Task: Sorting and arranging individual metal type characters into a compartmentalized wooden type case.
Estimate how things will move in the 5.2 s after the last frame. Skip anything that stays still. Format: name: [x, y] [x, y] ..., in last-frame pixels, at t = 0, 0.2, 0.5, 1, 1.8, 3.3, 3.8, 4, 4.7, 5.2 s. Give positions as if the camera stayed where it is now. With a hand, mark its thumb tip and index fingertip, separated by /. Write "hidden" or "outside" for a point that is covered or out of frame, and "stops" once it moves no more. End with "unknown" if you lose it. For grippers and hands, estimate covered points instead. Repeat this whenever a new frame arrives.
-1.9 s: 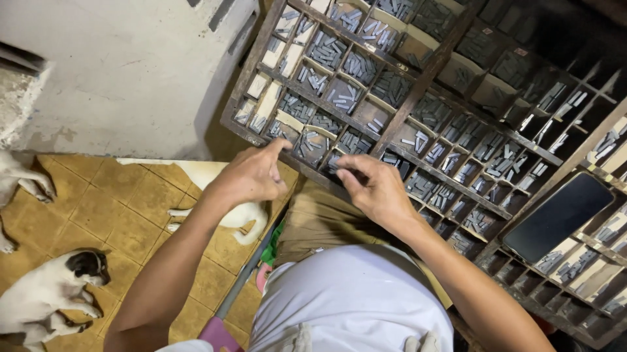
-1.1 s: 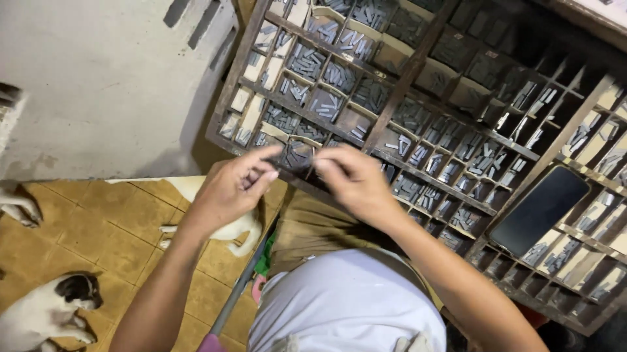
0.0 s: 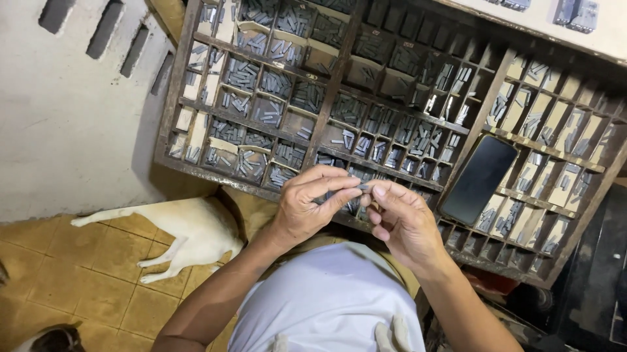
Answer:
small stack of metal type: [328, 195] [329, 195] [336, 204] [338, 202] [362, 191] hidden [407, 204] [408, 205] [414, 209] [388, 204]
grey metal type piece: [362, 187] [364, 188] [364, 189] [368, 188] [377, 196] hidden hidden hidden hidden hidden
left hand: [355, 186]/[359, 179] [358, 188]/[360, 181] [365, 196]/[369, 189] [365, 195]/[371, 188] [359, 183]/[362, 176] [372, 199]/[388, 193] [399, 207]/[409, 196] [410, 209]/[418, 196] [413, 211]/[420, 207] [387, 203]/[394, 200]
right hand: [376, 189]/[363, 190] [375, 189]/[365, 191] [370, 196]/[357, 194] [375, 194]/[363, 192] [391, 194]/[383, 193] [383, 202]/[375, 191] [413, 203]/[415, 191] [413, 202]/[413, 192] [468, 190]/[535, 187] [461, 178]/[523, 167]

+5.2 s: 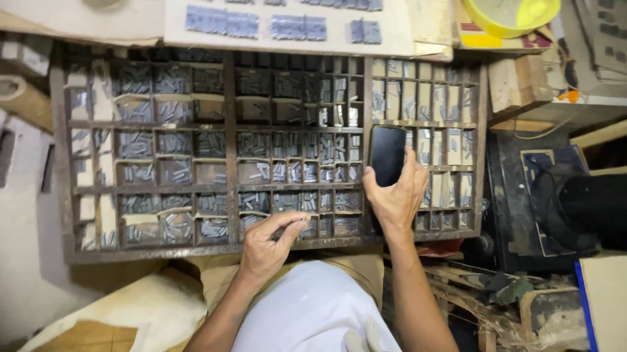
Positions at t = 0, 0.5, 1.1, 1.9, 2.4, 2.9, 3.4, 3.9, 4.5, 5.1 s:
small stack of metal type: [305, 219] [296, 214] [312, 224] [320, 236] [320, 233] [319, 230] [341, 221] [346, 219] [337, 230] [340, 230]
left hand: [304, 219]/[309, 213] [299, 214]/[300, 209] [318, 228]/[320, 223] [320, 236]/[322, 231] [312, 235]/[314, 221] [317, 234]/[319, 222] [341, 224]/[340, 213] [349, 227]/[342, 200] [339, 223]/[341, 212] [339, 223]/[341, 207]
right hand: [368, 172]/[407, 147] [358, 186]/[373, 167] [312, 238]/[309, 219] [402, 170]/[402, 168] [393, 166]/[393, 150] [394, 165]/[397, 145] [338, 235]/[336, 229] [345, 223]/[345, 224] [338, 231]/[340, 230] [337, 230]/[345, 228]

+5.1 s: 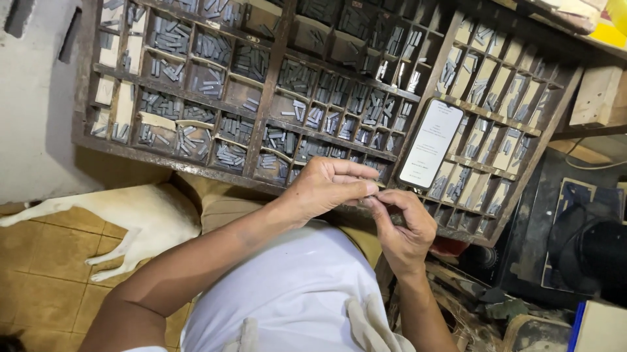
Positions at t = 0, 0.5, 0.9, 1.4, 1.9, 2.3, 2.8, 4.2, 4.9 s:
left hand: [373, 189]/[377, 174] [372, 197]/[377, 172] [372, 200]/[379, 173] [374, 201]/[381, 172] [370, 201]/[379, 176] [366, 202]/[379, 176] [374, 194]/[378, 174] [369, 200]/[378, 171] [368, 198]/[384, 169]
right hand: [368, 196]/[378, 196] [371, 197]/[384, 201] [372, 197]/[385, 203] [374, 198]/[387, 203] [372, 199]/[387, 189] [371, 200]/[382, 182] [365, 202]/[374, 180] [373, 204]/[394, 185] [379, 204]/[387, 188]

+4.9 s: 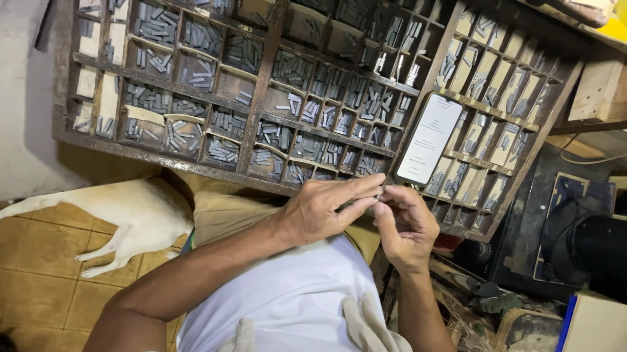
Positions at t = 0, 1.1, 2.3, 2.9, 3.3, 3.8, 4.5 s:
small stack of metal type: [378, 194] [373, 191] [193, 148] [211, 143] [222, 141] [226, 145] [227, 145]
grey metal type piece: hidden hidden hidden [576, 7] outside outside outside
left hand: [367, 198]/[384, 169] [358, 197]/[377, 173] [194, 165]/[189, 148] [256, 130]/[250, 102] [241, 128]/[238, 111] [243, 134]/[241, 116] [243, 135]/[242, 117]
right hand: [378, 203]/[386, 187] [371, 201]/[374, 193] [199, 146]/[212, 159] [568, 42]/[591, 28] outside outside outside

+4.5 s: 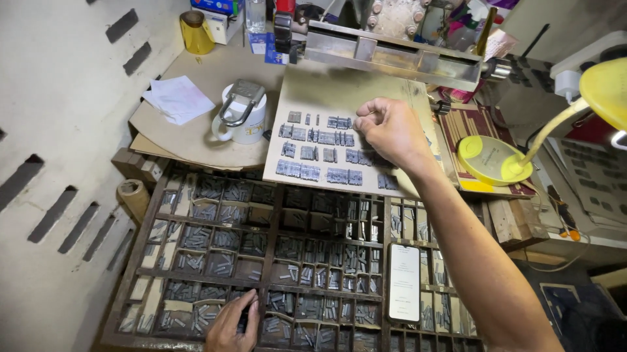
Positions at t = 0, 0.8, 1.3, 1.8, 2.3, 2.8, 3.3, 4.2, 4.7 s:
small stack of metal type: [244, 317] [247, 319] [248, 318] [249, 318] [250, 314] [249, 315] [258, 335] [267, 337] [267, 336]
thin metal spacer: hidden [428, 142] [358, 119] [349, 120] hidden hidden hidden hidden hidden
left hand: [257, 305]/[255, 290] [260, 305]/[259, 291] [260, 308]/[259, 293] [260, 309]/[260, 292] [258, 301]/[259, 291] [260, 302]/[258, 295] [272, 316]/[263, 331] [278, 319]/[269, 334] [278, 317]/[269, 332]
right hand: [359, 120]/[356, 121] [432, 145]/[430, 139] [360, 120]/[356, 122] [349, 115]/[344, 125] [374, 157]/[366, 166] [399, 191]/[391, 197] [454, 304]/[448, 312] [470, 323]/[461, 340] [471, 323]/[461, 338]

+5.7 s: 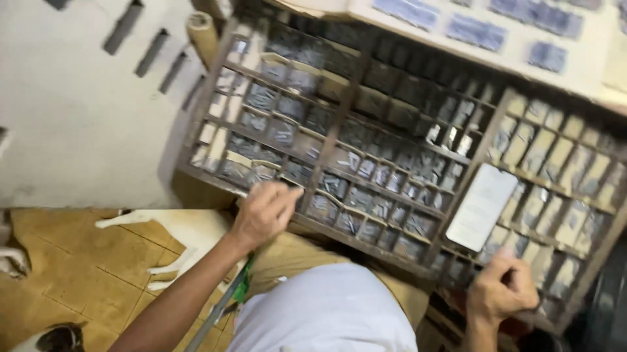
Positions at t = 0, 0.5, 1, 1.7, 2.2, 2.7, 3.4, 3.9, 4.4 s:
grey metal type piece: hidden [312, 156] [333, 199] hidden hidden hidden hidden hidden hidden
grey metal type piece: hidden hidden hidden hidden hidden [367, 223] [372, 234] [369, 239] hidden
left hand: [292, 197]/[301, 190] [303, 143]/[297, 155] [319, 201]/[330, 204] [295, 246]/[319, 228] [304, 213]/[307, 200] [350, 232]/[363, 222] [350, 229]/[364, 223] [347, 235]/[351, 221] [349, 243]/[361, 233]
right hand: [510, 255]/[497, 260] [413, 234]/[411, 250] [356, 239]/[360, 222] [331, 221]/[332, 222] [331, 216]/[326, 214] [370, 228]/[364, 218] [375, 235]/[379, 213] [379, 244]/[386, 222] [373, 219]/[372, 213]

